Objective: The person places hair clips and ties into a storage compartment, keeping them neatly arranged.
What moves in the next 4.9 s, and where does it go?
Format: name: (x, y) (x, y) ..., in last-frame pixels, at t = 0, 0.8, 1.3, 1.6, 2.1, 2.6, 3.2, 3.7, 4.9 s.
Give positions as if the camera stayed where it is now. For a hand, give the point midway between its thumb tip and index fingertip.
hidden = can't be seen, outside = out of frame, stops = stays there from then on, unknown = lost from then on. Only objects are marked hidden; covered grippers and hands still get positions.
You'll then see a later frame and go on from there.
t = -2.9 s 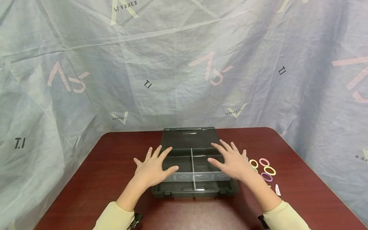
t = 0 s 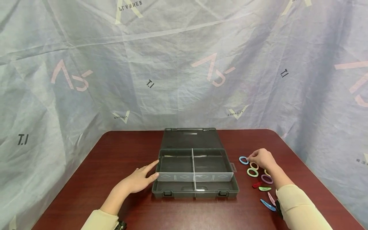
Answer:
blue hair tie: (244, 160) (246, 161) (242, 158) (239, 153) (231, 146) (221, 142) (205, 140) (193, 142) (174, 148)
right hand: (251, 161) (252, 162) (247, 158) (245, 153) (236, 145) (226, 141) (210, 139) (199, 141) (179, 146)

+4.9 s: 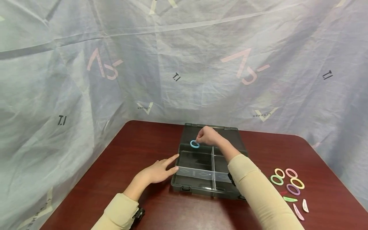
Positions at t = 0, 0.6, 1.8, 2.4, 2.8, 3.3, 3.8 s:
blue hair tie: (195, 144) (188, 148) (184, 155) stops
right hand: (200, 142) (193, 146) (187, 152) (187, 152) (191, 147) (210, 137) (238, 137)

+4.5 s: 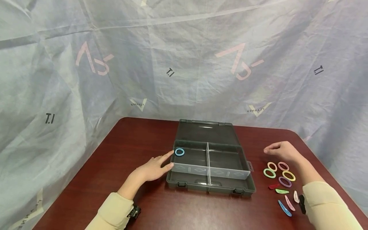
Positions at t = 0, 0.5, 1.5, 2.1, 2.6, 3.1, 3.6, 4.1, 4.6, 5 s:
peach hair tie: (272, 167) (272, 167) (273, 166) (268, 158) (261, 153) (250, 146) (238, 141) (224, 136) (211, 138) (203, 141)

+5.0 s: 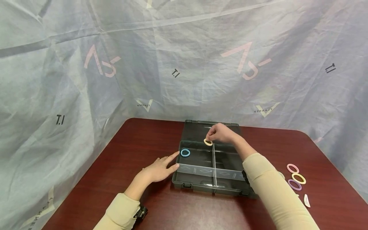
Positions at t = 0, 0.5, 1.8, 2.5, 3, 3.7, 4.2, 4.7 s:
peach hair tie: (208, 142) (203, 146) (197, 153) stops
right hand: (209, 140) (204, 144) (197, 150) (199, 145) (222, 136) (261, 145) (284, 158) (291, 164)

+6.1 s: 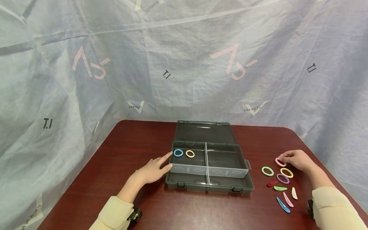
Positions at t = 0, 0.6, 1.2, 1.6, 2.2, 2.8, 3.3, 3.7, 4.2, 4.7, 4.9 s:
pink hair tie: (281, 162) (264, 147) (247, 140) (234, 136) (214, 137) (203, 141) (200, 147) (199, 150) (200, 153) stops
right hand: (282, 160) (264, 145) (248, 138) (234, 134) (215, 135) (203, 139) (199, 144) (199, 147) (200, 150) stops

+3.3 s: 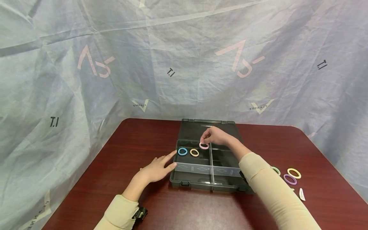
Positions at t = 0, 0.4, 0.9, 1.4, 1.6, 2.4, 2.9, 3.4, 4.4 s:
pink hair tie: (204, 146) (204, 149) (204, 152) stops
right hand: (204, 143) (204, 146) (204, 149) (205, 150) (205, 150) (209, 141) (224, 138) (246, 144) (273, 168)

